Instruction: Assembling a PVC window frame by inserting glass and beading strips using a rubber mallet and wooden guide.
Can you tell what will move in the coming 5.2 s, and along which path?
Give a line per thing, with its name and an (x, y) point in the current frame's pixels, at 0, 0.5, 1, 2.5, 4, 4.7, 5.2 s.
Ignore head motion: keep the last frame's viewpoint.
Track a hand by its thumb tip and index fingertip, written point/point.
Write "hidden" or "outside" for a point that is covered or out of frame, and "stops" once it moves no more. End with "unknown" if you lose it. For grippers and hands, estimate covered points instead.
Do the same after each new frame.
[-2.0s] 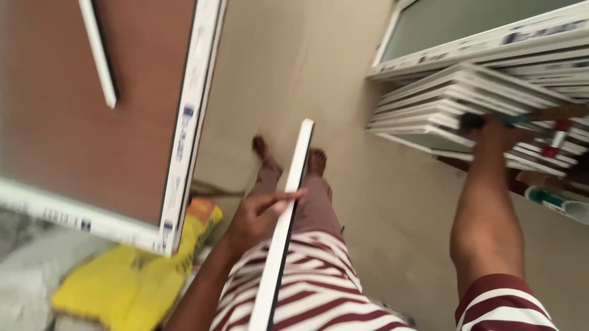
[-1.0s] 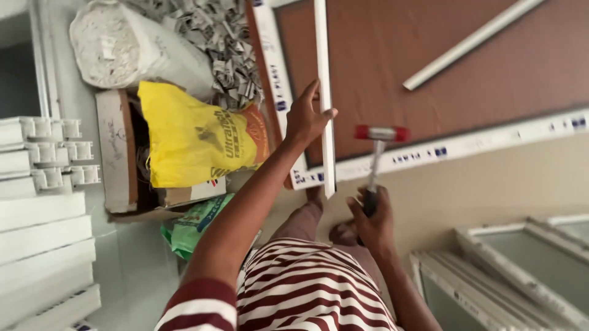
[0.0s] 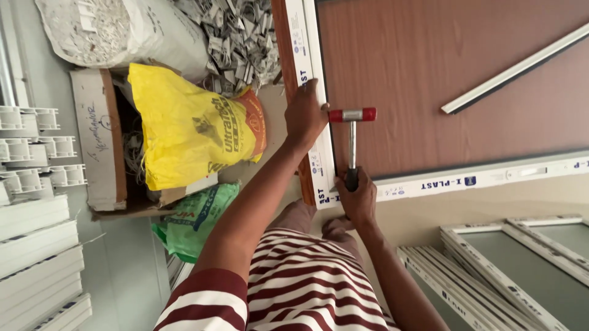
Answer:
red-headed mallet with black grip: (352, 161) (355, 161) (351, 160) (371, 227) (355, 200) (353, 138) (340, 162)
short white beading strip: (319, 87) (330, 90) (321, 89) (321, 109) (316, 96) stops
left hand: (325, 105)/(314, 79) (339, 100)/(323, 95) (330, 101)/(317, 94) (326, 151)/(305, 134) (314, 168)/(307, 108) (310, 158)/(309, 109) (307, 139)/(306, 103)
right hand: (337, 179)/(346, 174) (333, 178)/(350, 169) (333, 178)/(345, 174) (364, 239)/(371, 217) (350, 212)/(360, 188) (346, 159)/(356, 131) (344, 173)/(352, 149)

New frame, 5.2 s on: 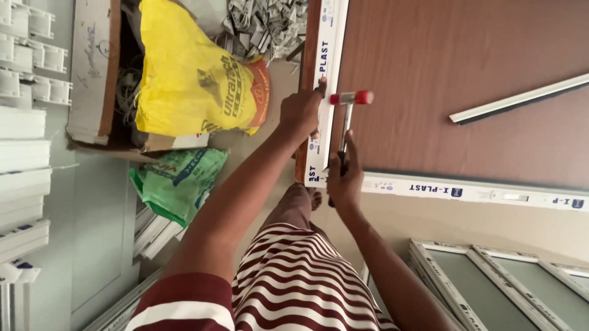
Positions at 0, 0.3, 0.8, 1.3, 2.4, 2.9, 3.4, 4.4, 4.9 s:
red-headed mallet with black grip: (344, 144) (346, 137) (376, 94) (363, 63) (359, 25) (388, 45) (504, 216) outside outside
short white beading strip: (532, 96) (532, 96) (532, 96) (532, 96) (532, 96) (532, 96) (531, 92) outside outside
left hand: (316, 115)/(324, 78) (316, 116)/(325, 85) (315, 118)/(326, 76) (316, 105)/(323, 77) (320, 101)/(327, 74) (313, 114)/(327, 78) (467, 120)/(468, 89) outside outside
right hand: (345, 155)/(359, 134) (348, 149)/(364, 125) (358, 112)/(369, 86) (359, 75)/(369, 46) (358, 39)/(371, 13) (378, 62)/(387, 52) (489, 209)/(487, 221) outside outside

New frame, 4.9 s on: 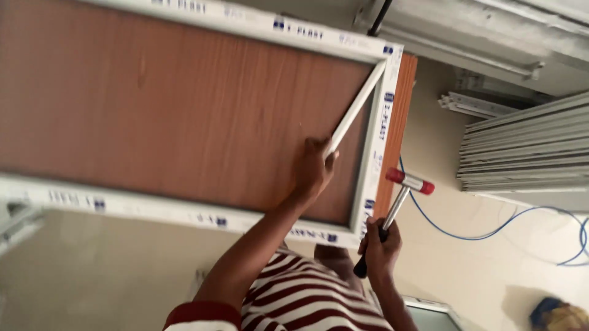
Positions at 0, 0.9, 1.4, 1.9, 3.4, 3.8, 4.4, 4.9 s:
red-headed mallet with black grip: (387, 222) (447, 143) (420, 55) (409, 42) (401, 145) (395, 166) (381, 202) (383, 219)
short white beading strip: (342, 129) (365, 131) (365, 132) (367, 133) (369, 139) stops
left hand: (335, 152)/(330, 139) (395, 158)/(365, 138) (375, 147)/(368, 134) (376, 147)/(368, 129) (313, 195)/(299, 147) stops
right hand: (371, 219)/(373, 227) (448, 154)/(451, 139) (419, 64)/(404, 48) (420, 55)/(399, 43) (409, 159)/(383, 146) (408, 180)/(381, 167) (398, 215)/(372, 200) (395, 233)/(367, 219)

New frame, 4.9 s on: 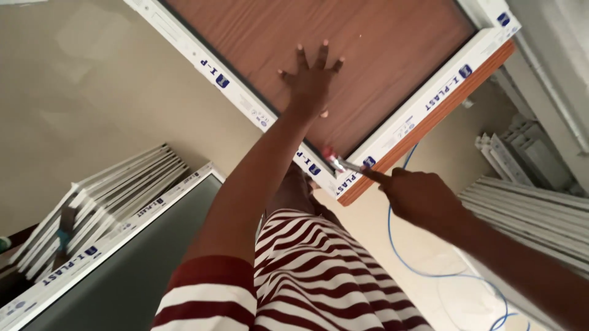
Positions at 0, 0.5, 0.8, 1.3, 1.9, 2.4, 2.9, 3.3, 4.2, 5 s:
red-headed mallet with black grip: (377, 177) (377, 177) (380, 126) (341, 15) stops
long white beading strip: hidden hidden hidden outside outside outside outside outside outside (196, 11)
left hand: (323, 114)/(343, 58) (324, 114)/(342, 55) (323, 113)/(326, 44) (292, 96)/(315, 57) outside outside outside outside outside outside
right hand: (382, 191)/(364, 164) (377, 193)/(377, 168) (379, 144)/(384, 123) (339, 25)/(347, 2) outside outside outside outside (170, 3)/outside (261, 66)/(291, 77)

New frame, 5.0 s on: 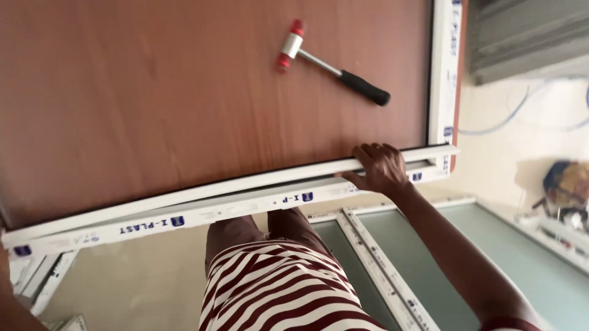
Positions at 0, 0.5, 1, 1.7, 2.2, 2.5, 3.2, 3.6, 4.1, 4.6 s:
red-headed mallet with black grip: (334, 72) (334, 72) (334, 72) (333, 82) (453, 169) (478, 185) (483, 184) (481, 182) (451, 193) (396, 200)
long white beading strip: (248, 183) (252, 177) (249, 176) (239, 182) (234, 189) (228, 189) (229, 202) (227, 202) (227, 203) (223, 209)
right hand: (337, 174)/(357, 157) (332, 174)/(352, 159) (329, 175)/(351, 159) (333, 88)/(341, 82) (450, 178)/(447, 161) (471, 193)/(471, 172) (472, 193)/(473, 173) (474, 196)/(477, 172) (448, 202)/(445, 180) (404, 208)/(399, 189)

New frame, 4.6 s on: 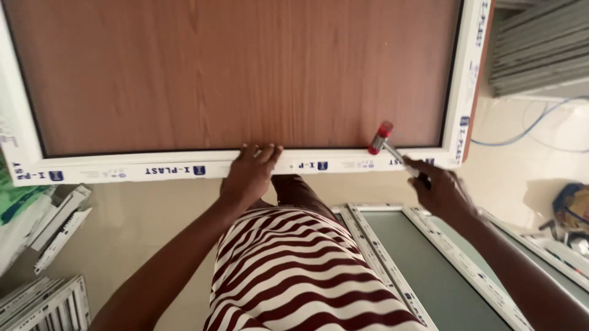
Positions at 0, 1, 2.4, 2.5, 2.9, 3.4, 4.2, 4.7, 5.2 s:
red-headed mallet with black grip: (411, 167) (335, 175) (344, 177) (359, 167) (363, 159) (303, 175) (222, 160) (175, 160) (109, 143)
left hand: (267, 167)/(278, 145) (256, 180)/(262, 153) (225, 184)/(222, 157) (225, 184)/(222, 157) (225, 184)/(222, 157) (224, 183)/(221, 159) (141, 181)/(115, 158) (125, 183)/(84, 159) (131, 180)/(33, 184)
right hand: (420, 172)/(417, 154) (327, 188)/(324, 161) (338, 190)/(335, 166) (347, 184)/(349, 157) (348, 183)/(350, 155) (295, 188)/(289, 162) (210, 179)/(200, 149) (164, 176)/(148, 149) (104, 166)/(81, 137)

